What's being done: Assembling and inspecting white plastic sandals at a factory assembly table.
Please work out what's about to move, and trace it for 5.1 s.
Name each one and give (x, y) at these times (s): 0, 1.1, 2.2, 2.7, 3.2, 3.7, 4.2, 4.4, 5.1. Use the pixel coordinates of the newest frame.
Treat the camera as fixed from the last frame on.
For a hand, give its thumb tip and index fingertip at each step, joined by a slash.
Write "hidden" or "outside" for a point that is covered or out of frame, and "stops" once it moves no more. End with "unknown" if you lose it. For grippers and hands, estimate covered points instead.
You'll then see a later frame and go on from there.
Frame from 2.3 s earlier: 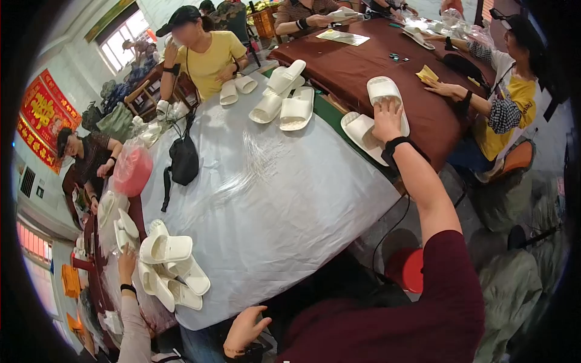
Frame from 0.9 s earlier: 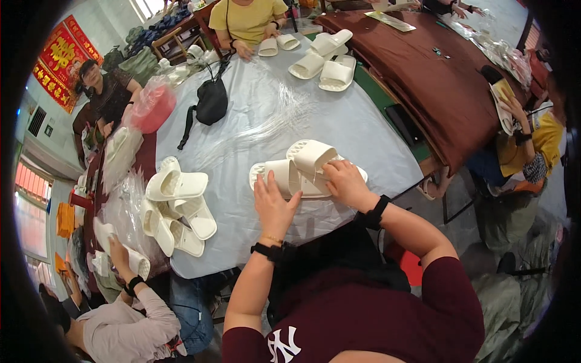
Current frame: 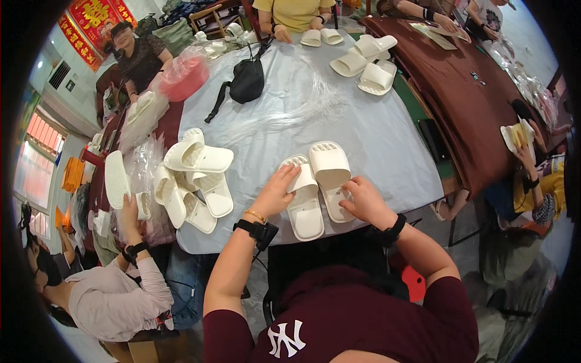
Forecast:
thin clear plastic tie: hidden hidden (250, 138) (320, 219) (304, 196) (297, 175) (303, 177) (315, 176) (324, 176)
left hand: (292, 193)/(298, 168) (261, 138)/(261, 138) (246, 139)/(245, 138) (306, 215)/(306, 209) (280, 184)/(278, 177) (287, 161)/(281, 165) (287, 157)/(285, 159) (275, 148)/(272, 149) (316, 149)/(313, 149)
right hand: (341, 204)/(345, 186) (338, 208)/(345, 181) (358, 173)/(363, 149) (336, 231)/(340, 229) (328, 220)/(336, 226) (305, 194)/(312, 198) (318, 199)/(324, 202) (354, 199)/(362, 201) (331, 210)/(335, 211)

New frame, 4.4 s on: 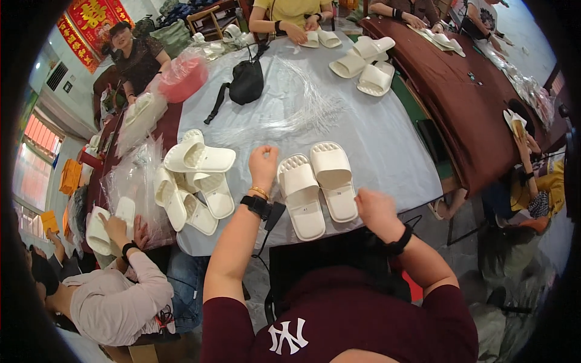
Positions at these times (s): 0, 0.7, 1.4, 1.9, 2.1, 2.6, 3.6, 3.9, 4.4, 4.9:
thin clear plastic tie: (316, 178) (324, 177) (336, 163) (316, 147) (314, 153) (312, 151) (316, 152) stops
left hand: (275, 150)/(273, 151) (316, 150)/(313, 151) (336, 150)/(334, 150) (315, 146)/(316, 147) (312, 153)/(313, 153) (308, 153)/(310, 152) (313, 157)/(315, 156) stops
right hand: (355, 200)/(363, 202) (332, 211)/(337, 212) (336, 183)/(337, 182) (320, 154)/(317, 143) (318, 158)/(316, 151) (318, 154)/(316, 152) stops

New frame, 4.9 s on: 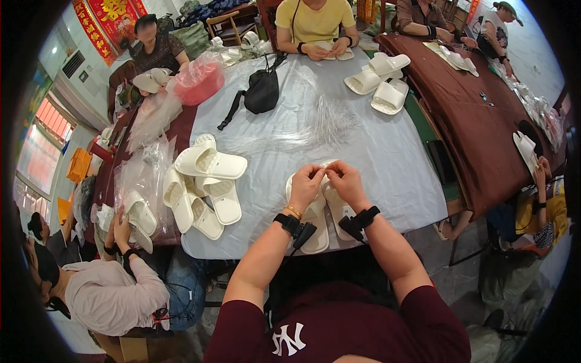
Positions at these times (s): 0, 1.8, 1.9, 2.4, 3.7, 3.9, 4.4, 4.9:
white plastic sandal: (313, 215) (313, 215) (313, 215) (313, 215) (298, 192) (269, 189) (190, 157) hidden
white plastic sandal: (340, 204) (340, 204) (340, 204) (340, 204) (326, 204) (299, 206) (199, 159) hidden
left hand: (322, 171)/(323, 170) (328, 172)/(327, 171) (330, 174)/(328, 172) (329, 175)/(327, 172) (316, 197)/(310, 203) (285, 196)/(279, 203) (188, 150)/(179, 145) (278, 208)/(275, 197)
right hand: (329, 171)/(328, 169) (331, 170)/(331, 172) (334, 169)/(333, 172) (338, 165)/(337, 167) (362, 183)/(357, 183) (361, 183)/(355, 183) (355, 189)/(350, 188) (395, 182)/(390, 181)

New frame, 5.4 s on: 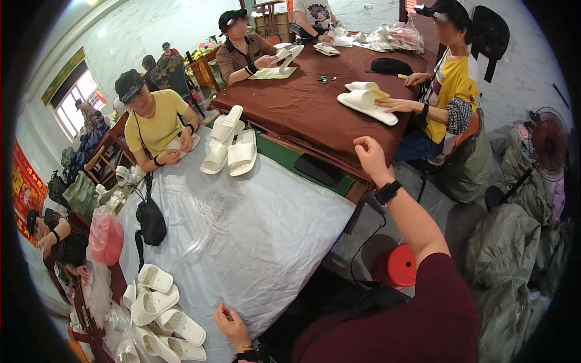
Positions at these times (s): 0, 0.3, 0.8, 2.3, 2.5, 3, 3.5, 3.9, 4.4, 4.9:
white plastic sandal: (366, 105) (323, 158) (312, 191) (304, 188) (300, 189) (251, 291) (250, 293) (250, 293) (247, 295) (246, 298)
white plastic sandal: (366, 90) (366, 90) (341, 114) (310, 163) (305, 166) (263, 263) (264, 271) stops
left hand: (230, 311)/(222, 305) (231, 311)/(223, 305) (234, 311)/(226, 306) (237, 307)/(228, 302) (238, 306)/(230, 301) (248, 298)/(226, 295) (240, 297)/(225, 291) (240, 298)/(225, 294) (236, 297)/(222, 292) (222, 268)/(220, 266)
right hand: (357, 146)/(356, 143) (346, 136)/(349, 123) (326, 132)/(329, 119) (309, 170)/(315, 166) (302, 173)/(306, 170) (265, 252)/(268, 247) (260, 229)/(259, 223) (249, 202)/(245, 198) (268, 208)/(268, 203) (244, 224)/(227, 222)

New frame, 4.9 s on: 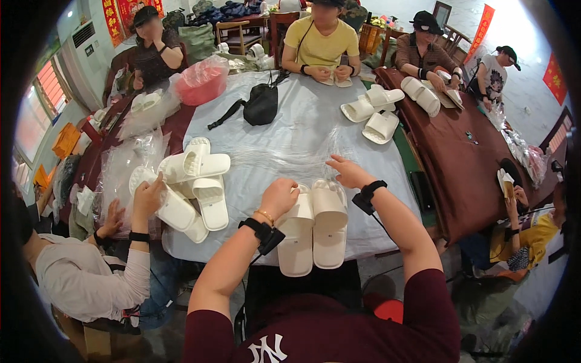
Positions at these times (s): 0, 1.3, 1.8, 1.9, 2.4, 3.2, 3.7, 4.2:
thin clear plastic tie: hidden (315, 171) (307, 171) (304, 171) (300, 196) (290, 256) (279, 227) (286, 208)
left hand: (298, 190)/(295, 187) (316, 174)/(310, 178) (302, 176)/(300, 180) (298, 176)/(295, 180) (225, 254)/(222, 255) (275, 247)/(272, 247) (265, 207)/(264, 206) (287, 191)/(279, 195)
right hand: (340, 176)/(328, 163) (330, 180)/(318, 162) (329, 179)/(318, 162) (329, 176)/(317, 160) (331, 170)/(320, 155) (305, 271)/(300, 276) (295, 244)/(290, 247) (284, 222)/(280, 224)

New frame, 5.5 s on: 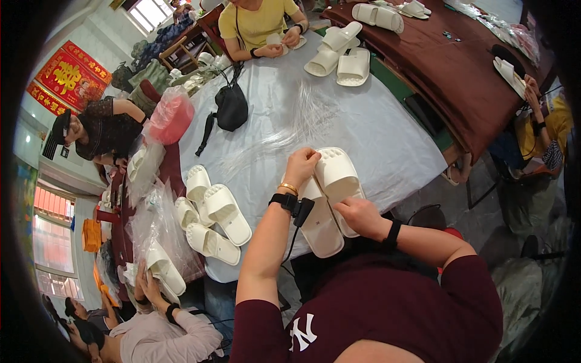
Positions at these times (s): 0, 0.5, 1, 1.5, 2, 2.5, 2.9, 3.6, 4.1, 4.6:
thin clear plastic tie: (327, 180) (324, 177) (324, 171) (322, 164) (317, 157) (317, 162) (312, 158) (310, 161) stops
left hand: (319, 153)/(316, 156) (318, 154)/(315, 157) (317, 155)/(315, 158) (318, 152)/(321, 155) (318, 166)/(318, 165) (317, 168)/(318, 169) (309, 163)/(309, 164) stops
right hand: (344, 212)/(340, 209) (334, 211)/(331, 209) (337, 201)/(334, 198) (336, 196)/(331, 193) (322, 152)/(313, 148) (317, 157)/(311, 158) (318, 155)/(315, 155) (314, 161)/(313, 160) (318, 162)/(317, 161) (319, 164)/(318, 164)

